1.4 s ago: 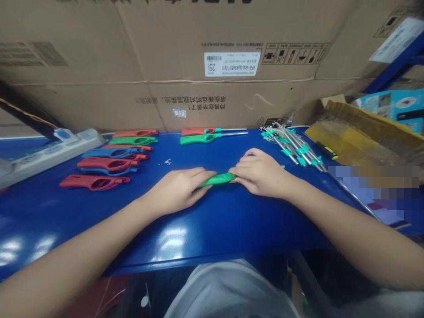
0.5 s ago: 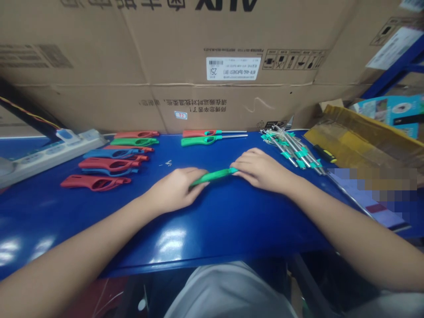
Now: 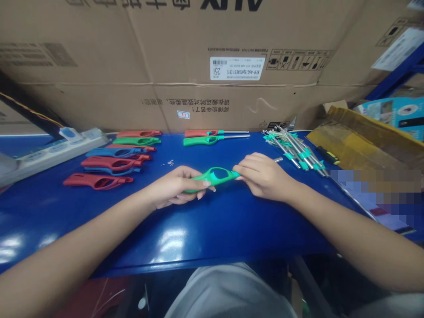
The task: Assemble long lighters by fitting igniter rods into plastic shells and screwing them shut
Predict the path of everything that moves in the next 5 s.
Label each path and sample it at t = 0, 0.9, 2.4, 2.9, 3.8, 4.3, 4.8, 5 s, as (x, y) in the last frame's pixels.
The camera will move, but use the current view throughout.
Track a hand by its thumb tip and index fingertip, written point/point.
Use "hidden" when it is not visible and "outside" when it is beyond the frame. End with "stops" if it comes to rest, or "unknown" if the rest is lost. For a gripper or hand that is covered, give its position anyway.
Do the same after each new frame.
green long lighter with metal rod: (219, 177) (225, 176) (230, 180) (234, 180) (233, 180) (226, 183) (231, 181) (235, 181)
black and yellow screwdriver: (330, 156) (330, 156) (330, 156) (330, 156) (318, 127) (176, 160) (167, 154) (176, 142)
left hand: (214, 185)/(215, 191) (215, 187)/(218, 173) (211, 190)/(210, 180) (210, 189)/(212, 178) (210, 189)/(213, 176) (215, 193)/(219, 180) stops
right hand: (238, 176)/(232, 172) (242, 173)/(236, 171) (238, 185)/(240, 177) (252, 157)/(253, 155) (307, 135)/(308, 134) (191, 160)/(190, 164) (184, 153)/(185, 158) (200, 140)/(203, 141)

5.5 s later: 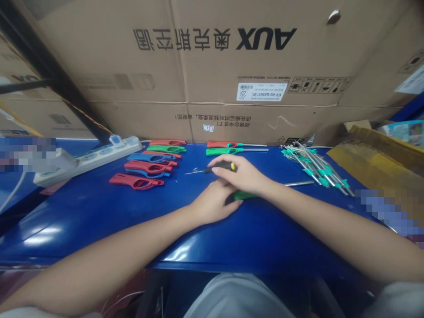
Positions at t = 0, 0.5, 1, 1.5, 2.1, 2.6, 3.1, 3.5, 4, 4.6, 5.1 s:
green long lighter with metal rod: (248, 194) (249, 193) (261, 191) (264, 189) (264, 189) (264, 189) (262, 190) (262, 189) (261, 190) (259, 191) (257, 193)
black and yellow screwdriver: (212, 169) (201, 166) (272, 169) (273, 171) (274, 171) (274, 173) (275, 176) (277, 177) (277, 171) (273, 169) (271, 171)
small silver screw: hidden (183, 175) (247, 188) (243, 192) (245, 193) (246, 197) (246, 199) (247, 201) (246, 197) stops
left hand: (241, 201)/(247, 189) (239, 202)/(246, 189) (241, 201)/(245, 185) (247, 196)/(246, 193) (248, 200)/(251, 198) (249, 203)/(251, 201) (249, 203)/(250, 204) (249, 206)/(251, 207) (247, 201)/(246, 202) (246, 203)/(246, 187) (242, 204)/(246, 191)
right hand: (214, 170)/(210, 169) (207, 163)/(206, 164) (277, 146)/(278, 160) (278, 147)/(278, 162) (279, 148)/(278, 162) (278, 149)/(277, 163) (279, 149)/(278, 165) (278, 151)/(278, 167) (278, 151)/(277, 151) (261, 173)/(274, 142) (260, 176)/(267, 148)

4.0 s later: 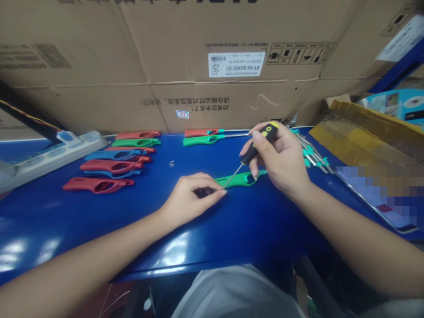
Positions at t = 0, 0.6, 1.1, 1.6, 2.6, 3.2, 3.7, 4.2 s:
black and yellow screwdriver: (247, 159) (241, 157) (238, 160) (239, 160) (240, 159) (241, 161) (239, 164) (236, 165)
left hand: (226, 193)/(226, 194) (226, 196)/(226, 178) (223, 196)/(226, 182) (224, 196)/(222, 186) stops
right hand: (251, 134)/(253, 134) (234, 163)/(248, 123) (234, 166)/(240, 131) (236, 166)/(241, 132) (237, 164)/(243, 129) (237, 168)/(243, 132) (236, 173)/(239, 140) (232, 174)/(234, 142)

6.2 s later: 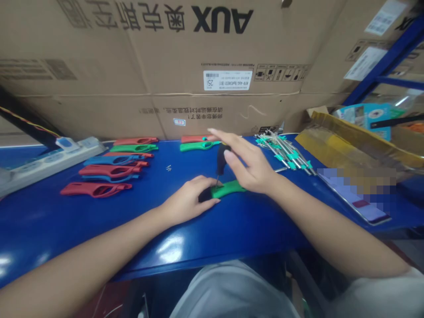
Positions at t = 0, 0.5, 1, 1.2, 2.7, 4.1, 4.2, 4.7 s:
black and yellow screwdriver: (221, 164) (222, 165) (224, 168) (230, 166) (222, 163) (218, 167) (218, 166) (231, 151)
left hand: (219, 200)/(222, 188) (219, 200)/(222, 188) (219, 200)/(222, 188) (219, 200)/(223, 188) (219, 200)/(224, 188) (218, 200)/(223, 190) (219, 200)/(223, 190) (204, 198)/(215, 183)
right hand: (223, 158)/(209, 137) (215, 169)/(207, 148) (222, 158)/(210, 144) (220, 163)/(213, 151) (221, 160)/(210, 138) (218, 169)/(204, 153) (222, 164)/(205, 151) (235, 147)/(227, 133)

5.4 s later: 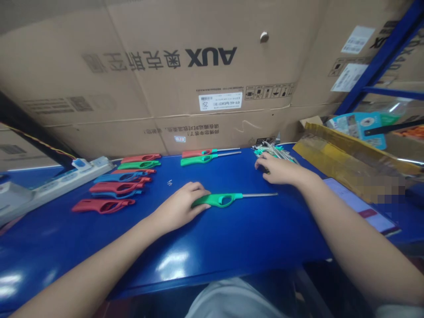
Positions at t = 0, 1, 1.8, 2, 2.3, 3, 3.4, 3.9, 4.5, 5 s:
green long lighter with metal rod: (222, 200) (205, 151) stops
left hand: (209, 205)/(214, 197) (197, 154)/(195, 151) (193, 152)/(193, 148) (187, 162)/(187, 157) (200, 164)/(201, 155) (209, 166)/(204, 150) (198, 177)/(199, 170) (135, 198)/(145, 193) (141, 191)/(144, 191) (149, 185)/(149, 190)
right hand: (265, 174)/(256, 170) (252, 174)/(250, 169) (260, 166)/(260, 161) (264, 165)/(264, 159) (265, 164)/(264, 159) (265, 164)/(263, 159) (264, 165)/(264, 159) (249, 167)/(250, 164) stops

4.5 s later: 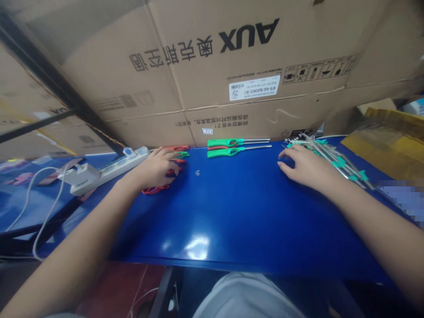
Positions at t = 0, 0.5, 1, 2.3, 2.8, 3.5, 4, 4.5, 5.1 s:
left hand: (173, 177)/(176, 177) (180, 173)/(180, 177) (172, 183)/(177, 174) (177, 170)/(181, 168) (192, 195)/(180, 183) (198, 196)/(177, 181) (197, 194)/(177, 180) (201, 194)/(184, 180) (202, 191)/(181, 175)

